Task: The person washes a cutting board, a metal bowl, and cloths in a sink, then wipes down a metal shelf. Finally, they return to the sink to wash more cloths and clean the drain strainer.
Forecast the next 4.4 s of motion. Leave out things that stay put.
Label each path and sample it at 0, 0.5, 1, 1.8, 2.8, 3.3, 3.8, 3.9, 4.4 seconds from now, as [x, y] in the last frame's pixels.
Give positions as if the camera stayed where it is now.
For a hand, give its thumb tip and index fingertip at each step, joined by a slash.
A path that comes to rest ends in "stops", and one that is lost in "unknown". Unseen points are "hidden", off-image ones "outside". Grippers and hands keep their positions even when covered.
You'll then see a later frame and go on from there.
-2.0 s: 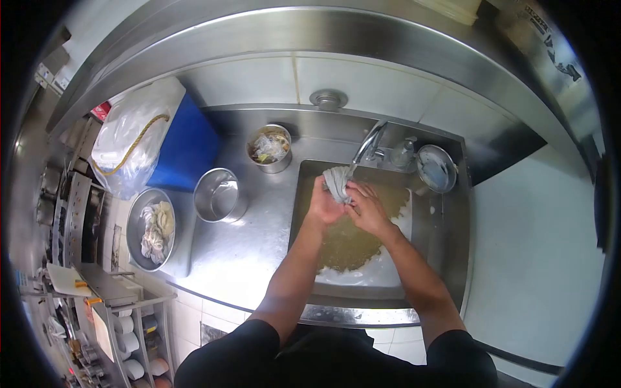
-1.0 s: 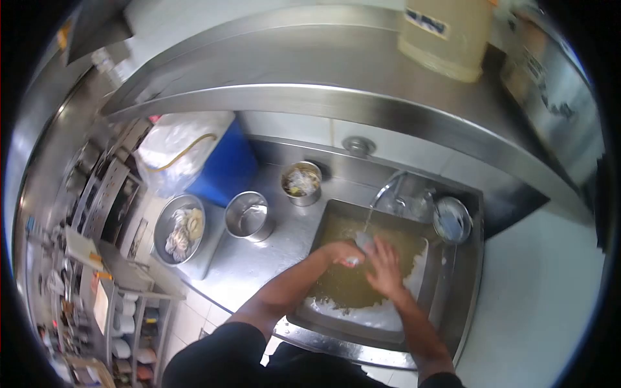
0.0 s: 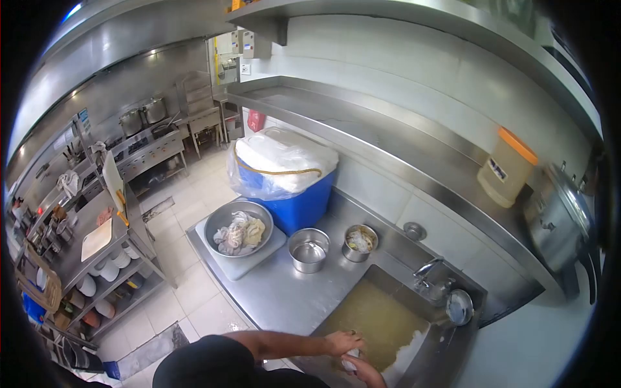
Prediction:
grey-white cloth: [351, 360] [296, 302] [283, 269] [457, 170] [265, 98] [263, 94] [256, 97] [254, 97] [286, 87]
left hand: [346, 352]/[359, 343] [280, 312]/[286, 309] [273, 275]/[284, 261] [440, 201]/[439, 180] [238, 91]/[238, 96] [237, 93]/[237, 99] [240, 92]/[243, 91] [237, 92]/[238, 89] [204, 133]/[202, 124]
right hand: [345, 357]/[344, 354] [304, 298]/[320, 289] [293, 275]/[306, 263] [457, 173]/[461, 163] [263, 90]/[270, 93] [259, 88]/[265, 91] [243, 89]/[247, 92] [240, 88]/[243, 90] [277, 82]/[293, 78]

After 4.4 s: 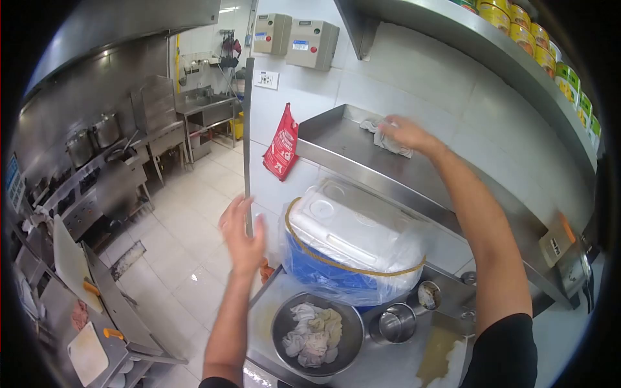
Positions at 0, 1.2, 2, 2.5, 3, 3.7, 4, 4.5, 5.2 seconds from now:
grey-white cloth: [388, 138] [368, 152] [352, 128] [407, 175] [525, 235] [509, 229] [456, 184] [429, 193] [559, 312]
left hand: [260, 223]/[251, 204] [232, 317]/[232, 325] [228, 316]/[230, 328] [232, 324]/[221, 315] [230, 323]/[221, 319] [224, 313]/[229, 329] [225, 316]/[228, 326] [234, 327]/[223, 317] [480, 329]/[483, 312]
right hand: [381, 130]/[393, 123] [392, 171]/[390, 164] [345, 134]/[351, 130] [378, 175]/[378, 173] [516, 232]/[514, 236] [513, 235]/[508, 233] [441, 201]/[441, 201] [424, 210]/[425, 194] [561, 318]/[567, 310]

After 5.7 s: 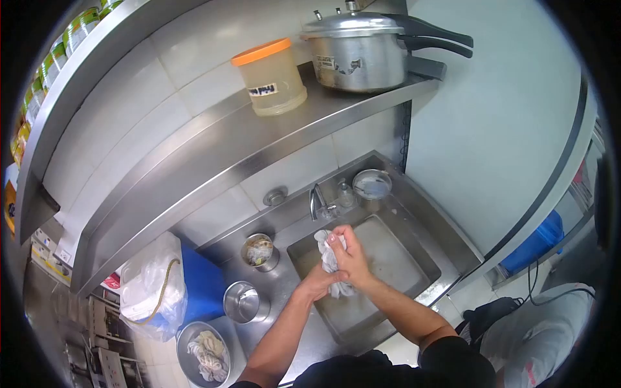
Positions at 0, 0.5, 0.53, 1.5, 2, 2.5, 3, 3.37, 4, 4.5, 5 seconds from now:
grey-white cloth: [331, 260] [333, 265] [333, 263] [322, 254] [312, 287] [325, 275] [354, 274] [324, 293] [337, 285] [343, 273] [337, 280]
left hand: [346, 274]/[344, 252] [319, 264]/[317, 264] [318, 262]/[316, 261] [333, 267]/[328, 244] [332, 282]/[334, 280] [335, 281]/[333, 275] [347, 280]/[348, 268] [343, 281]/[344, 277] [334, 289]/[335, 283] [349, 261]/[341, 261] [334, 260]/[337, 276]
right hand: [331, 238]/[332, 236] [363, 239]/[358, 240] [362, 237]/[357, 239] [320, 247]/[318, 233] [332, 272]/[312, 265] [339, 279]/[342, 276] [351, 282]/[347, 278] [339, 280]/[332, 264] [332, 296]/[336, 294] [333, 271]/[336, 275] [327, 266]/[325, 270]

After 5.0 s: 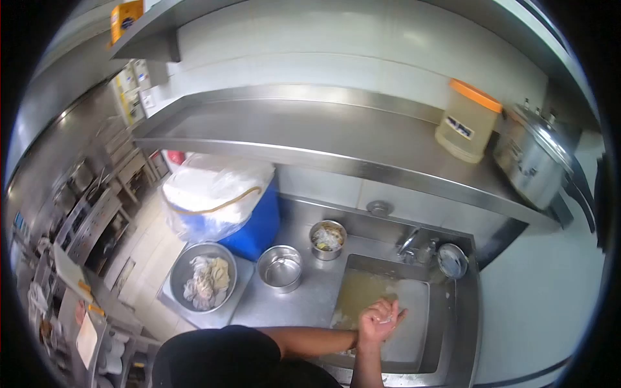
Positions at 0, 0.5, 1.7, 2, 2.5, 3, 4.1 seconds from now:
grey-white cloth: [385, 318] [398, 320] [581, 228] [485, 286] [433, 352] [471, 376] hidden
left hand: [394, 301]/[385, 313] [372, 337]/[365, 339] [527, 190]/[531, 159] [494, 126]/[486, 94] [483, 120]/[483, 89] [472, 112]/[472, 89] unknown
right hand: [392, 303]/[388, 304] [405, 325]/[393, 326] [580, 208]/[580, 211] [498, 276]/[500, 273] [457, 338]/[457, 334] outside/[482, 375] unknown

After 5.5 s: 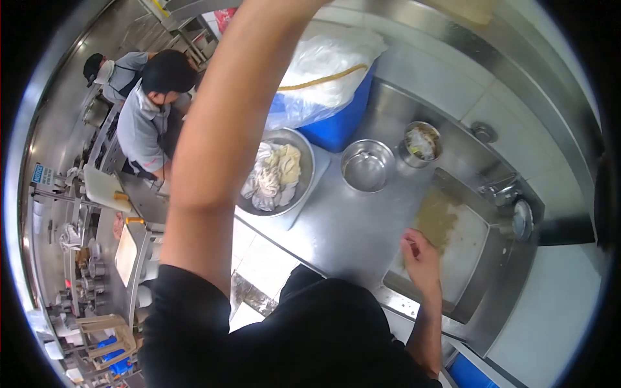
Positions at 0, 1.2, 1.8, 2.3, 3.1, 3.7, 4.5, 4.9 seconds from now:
white cloth with red stripe: [267, 180] [269, 161] [463, 263] [472, 276] [464, 286] [457, 293] [548, 296] [555, 284]
plastic jar with orange lid: [466, 8] outside stops
right hand: [404, 242]/[406, 232] [294, 163]/[292, 160] [458, 252]/[449, 240] [459, 265]/[461, 258] [432, 265]/[439, 259] [440, 286]/[443, 287] [545, 289]/[545, 278] [531, 284]/[526, 278]

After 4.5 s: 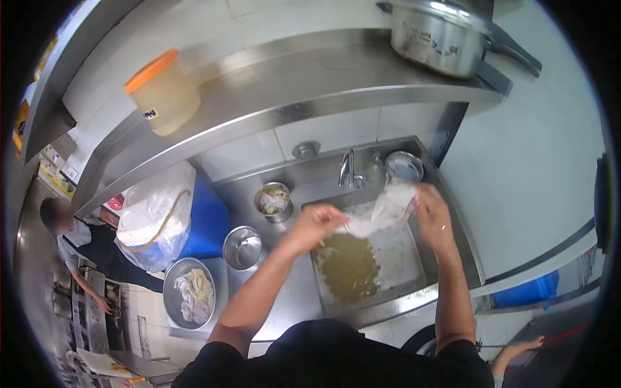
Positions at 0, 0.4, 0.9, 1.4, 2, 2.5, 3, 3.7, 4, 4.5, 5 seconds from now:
white cloth with red stripe: [384, 210] [367, 196] [358, 199] [369, 106] [351, 59] [290, 77] [280, 90] [406, 84] [280, 133] [264, 85] [98, 174]
plastic jar with orange lid: [164, 94] [164, 94] [164, 94] [164, 94] [164, 94] [164, 94] [190, 79] [341, 31] [342, 23] [319, 28] [319, 28]
left hand: [344, 219]/[343, 223] [320, 156]/[328, 169] [372, 149]/[355, 154] [315, 35]/[296, 27] [145, 219]/[137, 211] [144, 114]/[118, 110] [181, 89]/[165, 80] [351, 39]/[313, 22] [336, 37]/[308, 29] [124, 297]/[123, 296] [135, 345]/[136, 344]
right hand: [417, 198]/[411, 191] [419, 207]/[412, 208] [384, 232]/[386, 236] [410, 12]/[421, 9] [320, 63]/[322, 56] [280, 78]/[290, 73] [266, 99]/[280, 96] [393, 93]/[390, 81] [260, 116]/[257, 110] [242, 91]/[238, 79] [90, 185]/[96, 181]

